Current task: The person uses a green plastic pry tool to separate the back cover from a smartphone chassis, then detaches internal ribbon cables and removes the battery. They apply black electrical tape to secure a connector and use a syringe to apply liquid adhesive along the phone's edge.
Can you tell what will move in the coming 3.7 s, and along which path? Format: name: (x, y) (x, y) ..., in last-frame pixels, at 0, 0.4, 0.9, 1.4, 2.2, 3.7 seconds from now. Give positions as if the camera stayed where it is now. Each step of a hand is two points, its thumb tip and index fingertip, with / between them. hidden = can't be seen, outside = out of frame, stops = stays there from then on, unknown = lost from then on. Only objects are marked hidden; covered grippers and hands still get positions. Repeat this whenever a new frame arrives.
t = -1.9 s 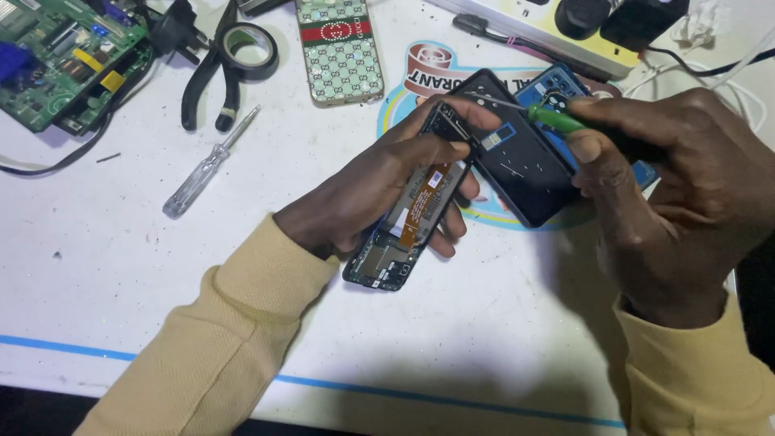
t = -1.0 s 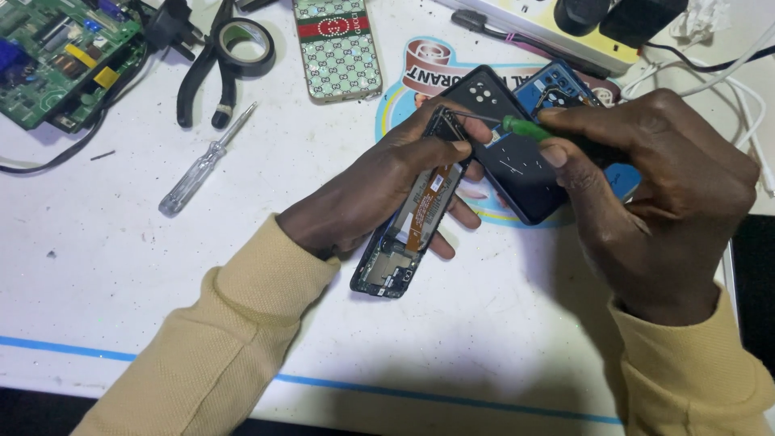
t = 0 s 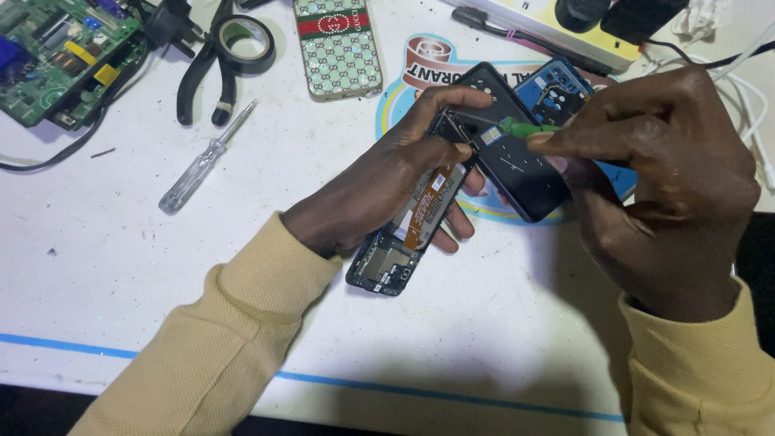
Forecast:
green-handled screwdriver: (533, 131) (536, 134) (535, 138) (535, 136) (503, 132) (502, 130)
opened smartphone chassis with battery and orange ribbon cable: (414, 206) (417, 205) (417, 207) (419, 217) (426, 239) (425, 241)
small black plastic phone board cover: (455, 131) (459, 132) (454, 129) (457, 148) (467, 172) (470, 174)
left hand: (468, 150)/(489, 108) (467, 148)/(491, 132) (481, 128)/(494, 143) (477, 186)/(484, 155) (480, 165)/(489, 171) (479, 174)/(478, 191)
right hand: (569, 143)/(547, 132) (553, 142)/(550, 132) (549, 135)/(546, 140) (556, 118)/(542, 122) (509, 108)/(529, 119) (510, 114)/(525, 110)

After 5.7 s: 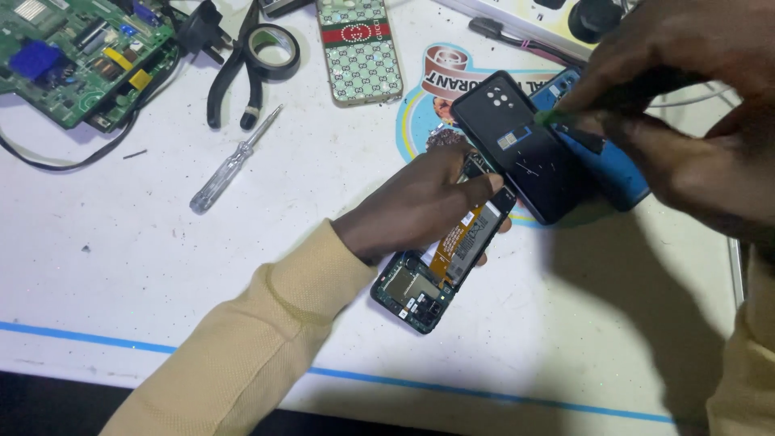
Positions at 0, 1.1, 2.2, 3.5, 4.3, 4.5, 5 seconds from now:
green-handled screwdriver: (557, 122) (556, 239) (612, 110) (585, 166) (579, 168) (566, 166) (595, 162)
opened smartphone chassis with battery and orange ribbon cable: (449, 240) (459, 256) (451, 213) (453, 211) (449, 220) stops
small black plastic phone board cover: (490, 180) hidden (486, 143) (472, 143) (467, 150) stops
left hand: (504, 178)/(494, 190) (516, 220)/(529, 210) (511, 188)/(531, 169) (495, 185)/(512, 167) (500, 195)/(507, 179) stops
right hand: (578, 97)/(592, 94) (521, 158)/(555, 198) (622, 114)/(626, 101) (567, 163)/(582, 155) (613, 187)/(566, 184) (572, 164)/(582, 152) (571, 163)/(573, 147)

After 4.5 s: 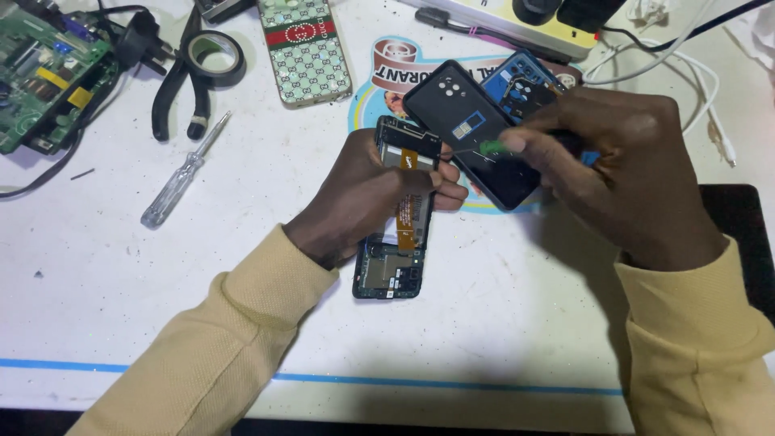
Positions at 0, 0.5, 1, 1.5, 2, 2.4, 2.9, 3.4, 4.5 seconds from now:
green-handled screwdriver: (503, 147) (530, 140) (531, 142) (529, 148) (510, 144) (523, 141) (507, 144) (531, 139) (541, 133)
right hand: (507, 144)/(516, 131) (507, 143)/(509, 127) (506, 148)/(513, 132) (498, 163)/(502, 136) (516, 144)/(502, 153) (502, 148)/(504, 137) (510, 149)/(505, 148) (509, 148)/(522, 120) (524, 142)/(536, 110)

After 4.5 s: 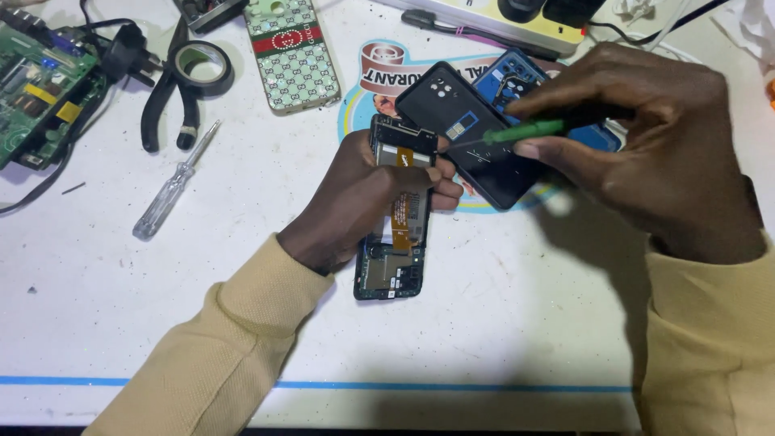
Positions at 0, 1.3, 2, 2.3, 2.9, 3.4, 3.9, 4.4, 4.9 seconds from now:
green-handled screwdriver: (528, 131) (513, 89) (463, 126) (457, 128) (445, 132) (433, 137) stops
opened smartphone chassis with battery and orange ribbon cable: (397, 208) (413, 227) (401, 213) (392, 180) (472, 141) (407, 119) (384, 103) (388, 108) (381, 107)
small black plastic phone board cover: (404, 136) (423, 150) (413, 134) (382, 86) (382, 170) (389, 213) (377, 202) stops
left hand: (437, 181)/(449, 163) (395, 93)/(465, 152) (347, 71)/(471, 154) (339, 59)/(433, 74) (292, 33)/(458, 102) (357, 60)/(463, 103) (326, 50)/(430, 79) (338, 56)/(436, 95) (336, 50)/(418, 85)
right hand: (512, 140)/(523, 108) (464, 147)/(491, 127) (479, 135)/(510, 127) (474, 140)/(477, 140) (540, 85)/(532, 64) (518, 105)/(555, 99) (390, 217)/(449, 218) (389, 215)/(434, 221) (388, 220)/(419, 206)

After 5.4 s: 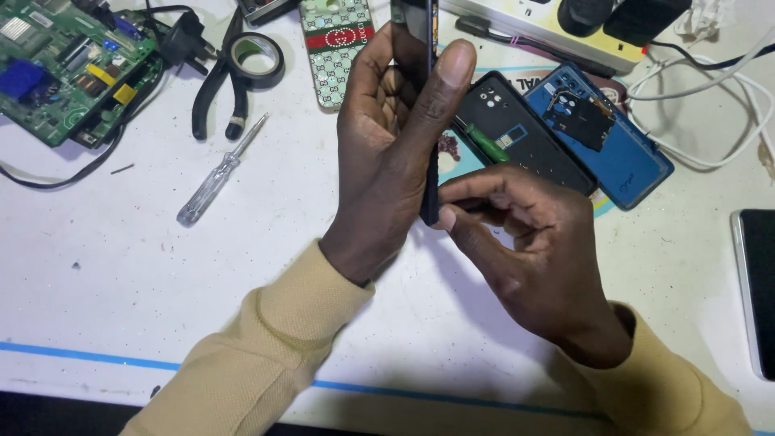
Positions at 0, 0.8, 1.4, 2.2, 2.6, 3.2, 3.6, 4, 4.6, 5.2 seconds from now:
opened smartphone chassis with battery and orange ribbon cable: (426, 103) (420, 105) (431, 105) (407, 106) (433, 109) (420, 91) (508, 144) (515, 185) (536, 172) (538, 190)
small black plastic phone board cover: (434, 206) (450, 201) (471, 201) (485, 182) (589, 141) (575, 136) stops
left hand: (460, 61)/(435, 59) (435, 46)/(425, 67) (450, 55)/(443, 75) (410, 62)/(419, 66) (422, 50)/(469, 43) (447, 61)/outside (415, 109)/(502, 116) (534, 191)/(541, 135) (561, 204)/(551, 113) (554, 198)/(561, 131)
right hand: (439, 217)/(441, 199) (452, 214)/(451, 181) (471, 213)/(467, 174) (507, 183)/(493, 150) (623, 122)/(591, 108) (499, 184)/(493, 192) (614, 113)/(609, 107) (585, 118)/(610, 118) (568, 133)/(652, 144) (579, 143)/(604, 159)

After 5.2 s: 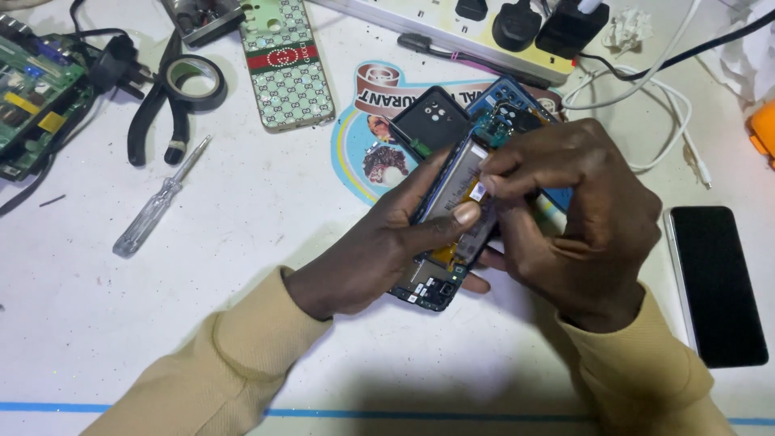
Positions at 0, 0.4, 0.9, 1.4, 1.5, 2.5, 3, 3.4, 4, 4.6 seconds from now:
opened smartphone chassis with battery and orange ribbon cable: (470, 206) (487, 211) (494, 216) (494, 219) (495, 219) (524, 248) (515, 244) (505, 230) (492, 212) (494, 209)
left hand: (478, 215)/(491, 146) (485, 238)/(515, 167) (489, 247)/(526, 189) (491, 247)/(527, 177) (492, 247)/(525, 170) (505, 281)/(554, 222) (502, 277)/(548, 211) (500, 249)/(535, 194) (492, 231)/(514, 146) (497, 231)/(517, 155)
right hand: (500, 160)/(522, 176) (521, 161)/(531, 133) (521, 178)/(541, 142) (526, 182)/(542, 139) (540, 183)/(542, 136) (585, 206)/(575, 161) (574, 200)/(587, 159) (553, 168)/(562, 149) (515, 172)/(528, 122) (526, 173)/(534, 125)

